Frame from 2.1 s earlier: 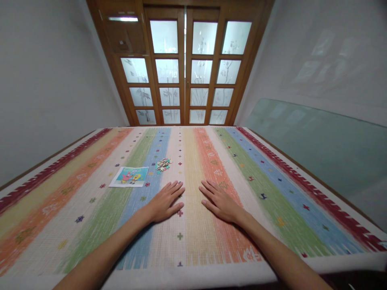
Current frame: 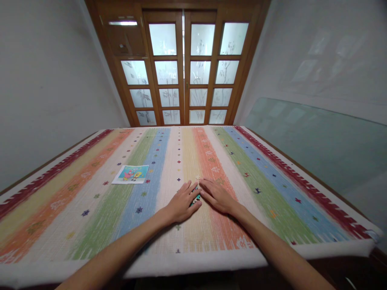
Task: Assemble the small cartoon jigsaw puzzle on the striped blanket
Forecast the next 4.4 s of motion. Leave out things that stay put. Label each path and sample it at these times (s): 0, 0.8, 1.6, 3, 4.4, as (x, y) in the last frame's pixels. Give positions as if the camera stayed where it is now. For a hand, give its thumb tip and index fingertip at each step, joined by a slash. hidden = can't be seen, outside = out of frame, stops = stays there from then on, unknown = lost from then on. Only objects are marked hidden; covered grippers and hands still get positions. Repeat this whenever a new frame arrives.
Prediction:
pile of small jigsaw pieces: (195, 197) (188, 202) stops
turquoise jigsaw piece: hidden hidden (180, 196) (178, 191) (162, 174)
left hand: (201, 203)/(202, 191) (180, 198)/(184, 193) (178, 196)/(181, 198) (174, 193)/(179, 191) (157, 179)/(164, 175)
right hand: (201, 193)/(196, 183) (197, 195)/(194, 189) (200, 189)/(197, 190) (204, 187)/(201, 187) (204, 188)/(204, 190)

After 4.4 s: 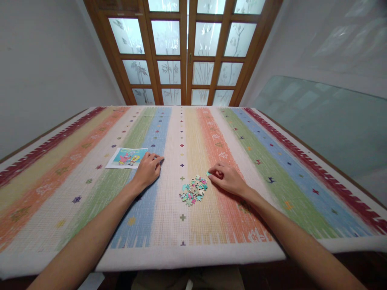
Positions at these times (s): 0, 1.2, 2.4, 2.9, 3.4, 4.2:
turquoise jigsaw piece: (208, 174) hidden (171, 157) stops
turquoise jigsaw piece: hidden hidden (184, 183) (184, 185) (170, 162) (165, 163)
left hand: (158, 164)/(165, 160) (186, 181)/(190, 172) (179, 187)/(190, 175) (178, 188)/(186, 192) (168, 172)/(176, 164) (166, 166)/(167, 166)
right hand: (210, 175)/(210, 177) (204, 175)/(195, 171) (205, 175)/(197, 174) (205, 175)/(197, 176) stops

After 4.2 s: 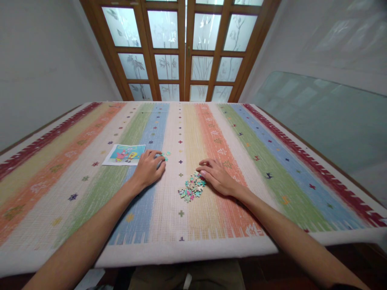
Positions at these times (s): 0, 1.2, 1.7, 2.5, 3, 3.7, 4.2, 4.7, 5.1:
pale turquoise jigsaw piece: hidden hidden (181, 190) (167, 159) stops
turquoise jigsaw piece: hidden hidden hidden hidden (182, 192) (164, 175) (157, 165) stops
left hand: (164, 163)/(166, 162) (180, 182)/(179, 184) (179, 194)/(180, 191) (166, 161)/(167, 154) (183, 196)/(181, 193) (164, 177)/(163, 179) (155, 167)/(156, 169) (167, 169)/(169, 171) (183, 190)/(182, 192)
right hand: (202, 173)/(196, 174) (192, 195)/(184, 189) (191, 199)/(185, 192) (191, 197)/(188, 194) (193, 196)/(190, 193) (193, 194)/(193, 191) (198, 194)/(196, 192) (199, 191)/(196, 189) (196, 190)/(196, 190)

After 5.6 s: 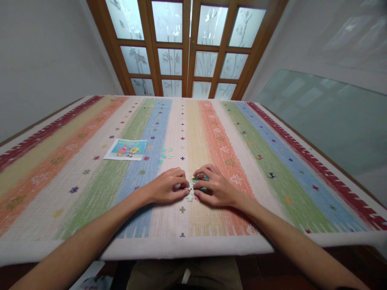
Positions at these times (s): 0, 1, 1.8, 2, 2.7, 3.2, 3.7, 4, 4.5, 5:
pale multicolored jigsaw piece: hidden (189, 196) (165, 166) (166, 162) stops
yellow and turquoise jigsaw piece: hidden hidden hidden hidden hidden hidden hidden hidden (190, 191) (158, 149)
left hand: (189, 191)/(187, 192) (191, 205)/(187, 198) (166, 167)/(163, 166) (165, 164)/(163, 163) (167, 162)/(171, 161) (192, 196)/(192, 191) (194, 198)/(192, 199) (192, 198)/(192, 198) (190, 192)/(188, 193) (157, 149)/(157, 150)
right hand: (196, 192)/(195, 191) (201, 193)/(199, 193) (200, 193)/(200, 194) (200, 193)/(200, 194) (201, 193)/(196, 193) (205, 191)/(199, 193) (206, 187)/(201, 192) (205, 190)/(200, 193) (199, 196)/(197, 197) (199, 200)/(196, 200)

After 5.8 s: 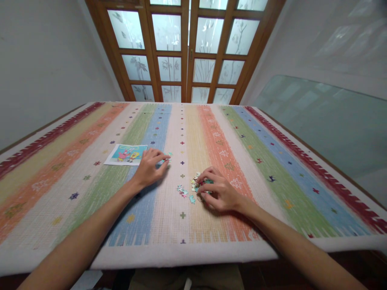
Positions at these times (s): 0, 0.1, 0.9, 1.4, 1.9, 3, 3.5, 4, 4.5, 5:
turquoise patterned jigsaw piece: hidden hidden (186, 182) (154, 159) stops
left hand: (167, 161)/(169, 161) (178, 173)/(180, 172) (184, 182)/(181, 183) (154, 159)/(152, 161) (163, 162)/(161, 163) (157, 165)/(153, 168) (155, 165)/(149, 167) (181, 188)/(178, 188) (182, 184)/(181, 187) (186, 194)/(185, 194)
right hand: (203, 194)/(199, 198) (205, 190)/(200, 195) (198, 193)/(192, 192) (196, 192)/(191, 190) (197, 193)/(195, 192) (197, 192)/(194, 191) (197, 185)/(194, 184) (199, 184)/(198, 184) (201, 183)/(198, 185) (198, 194)/(195, 190)

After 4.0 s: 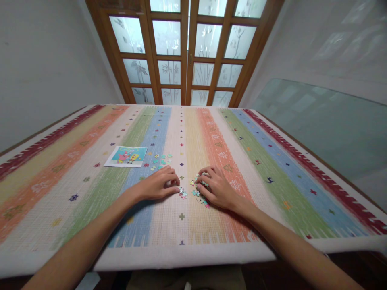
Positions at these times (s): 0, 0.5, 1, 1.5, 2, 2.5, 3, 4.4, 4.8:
light blue jigsaw piece: hidden hidden hidden hidden hidden (198, 197) (161, 167) (152, 176) hidden
small multicolored jigsaw piece: hidden hidden hidden hidden hidden hidden hidden (189, 190) (164, 177)
left hand: (180, 189)/(177, 190) (181, 186)/(180, 189) (185, 195)/(184, 195) (198, 205)/(201, 203) (200, 204)/(200, 203) (198, 200)/(197, 204) (161, 167)/(158, 172) (187, 190)/(185, 195) (164, 174)/(159, 178)
right hand: (198, 185)/(197, 186) (200, 185)/(197, 187) (197, 195)/(194, 192) (206, 199)/(197, 193) (208, 200)/(197, 195) (209, 205)/(206, 201) (209, 206)/(205, 206) (197, 190)/(199, 192) (200, 178)/(197, 177)

